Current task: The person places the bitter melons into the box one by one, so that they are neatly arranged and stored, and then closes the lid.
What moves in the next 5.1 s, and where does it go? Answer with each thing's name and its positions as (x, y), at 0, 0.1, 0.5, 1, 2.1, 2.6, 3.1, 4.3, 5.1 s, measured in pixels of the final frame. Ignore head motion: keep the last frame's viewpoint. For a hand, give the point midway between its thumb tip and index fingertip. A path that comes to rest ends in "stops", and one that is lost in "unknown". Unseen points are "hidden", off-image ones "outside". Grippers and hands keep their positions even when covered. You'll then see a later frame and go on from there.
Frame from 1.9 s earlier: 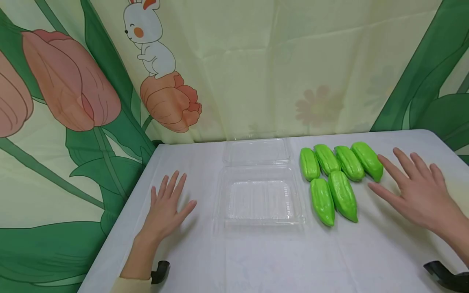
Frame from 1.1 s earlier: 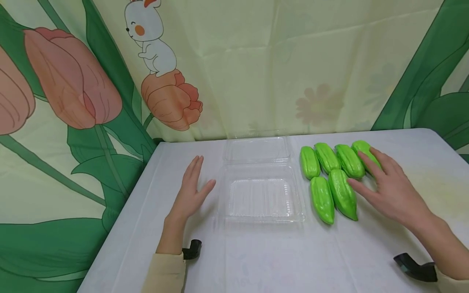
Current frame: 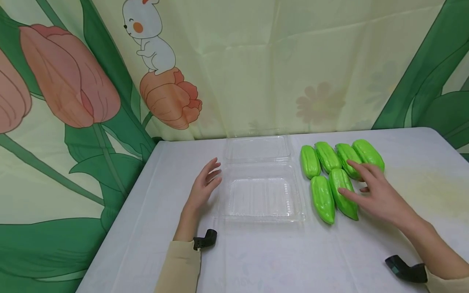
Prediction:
green bitter melon: (343, 193) (343, 193) (343, 193) (344, 193) (348, 188) (342, 173) (321, 166) (264, 167) (244, 181)
left hand: (221, 168) (221, 169) (225, 171) (229, 173) stops
right hand: (347, 176) (346, 177) (343, 180) (342, 182) (348, 175) (342, 161) (322, 154) (261, 158) (241, 171)

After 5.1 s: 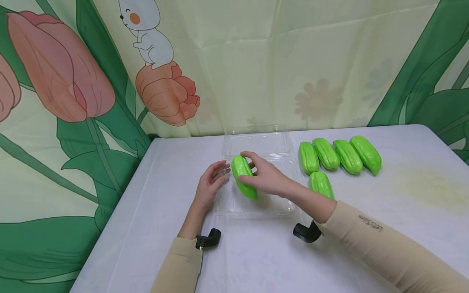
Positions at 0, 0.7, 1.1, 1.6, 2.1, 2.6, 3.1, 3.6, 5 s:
green bitter melon: (244, 177) (237, 189) stops
right hand: (242, 167) (237, 178) (237, 181) (240, 183) (240, 184) (246, 177) (258, 167) (277, 155) (327, 160)

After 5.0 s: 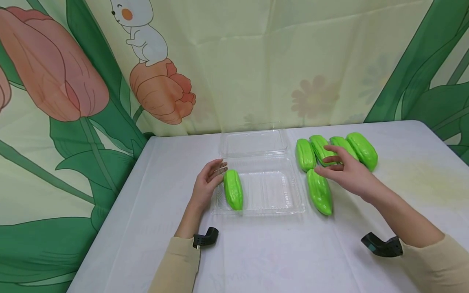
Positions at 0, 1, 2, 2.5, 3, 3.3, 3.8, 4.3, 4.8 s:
green bitter melon: (320, 192) (319, 192) (326, 183) (315, 168) (289, 166) (277, 167) (263, 175) (254, 186) (251, 189)
right hand: (323, 157) (318, 180) (328, 168) (318, 154) (292, 153) (280, 155) (265, 163) (255, 176) (252, 180)

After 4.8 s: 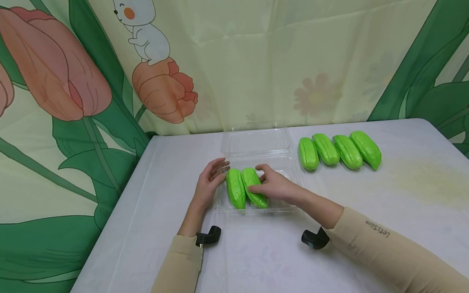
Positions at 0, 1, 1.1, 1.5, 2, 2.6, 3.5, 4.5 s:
right hand: (255, 179) (257, 183) (256, 183) (258, 181) (268, 171) (293, 149) (346, 127) (381, 126)

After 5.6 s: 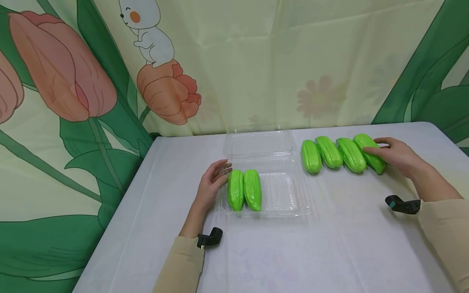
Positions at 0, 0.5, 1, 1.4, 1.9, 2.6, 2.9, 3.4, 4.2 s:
green bitter melon: (370, 153) (375, 153) (369, 146) (345, 147) (317, 153) (285, 166) (274, 176) (266, 182) (269, 187)
right hand: (378, 143) (385, 142) (377, 136) (353, 139) (322, 146) (288, 160) (278, 169) (271, 174) (273, 180)

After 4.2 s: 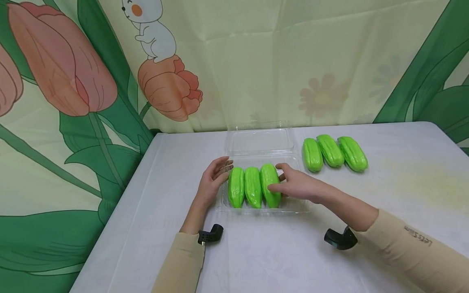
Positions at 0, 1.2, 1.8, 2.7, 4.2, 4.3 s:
right hand: (275, 178) (281, 167) (295, 147) (333, 126) (357, 140) (357, 142)

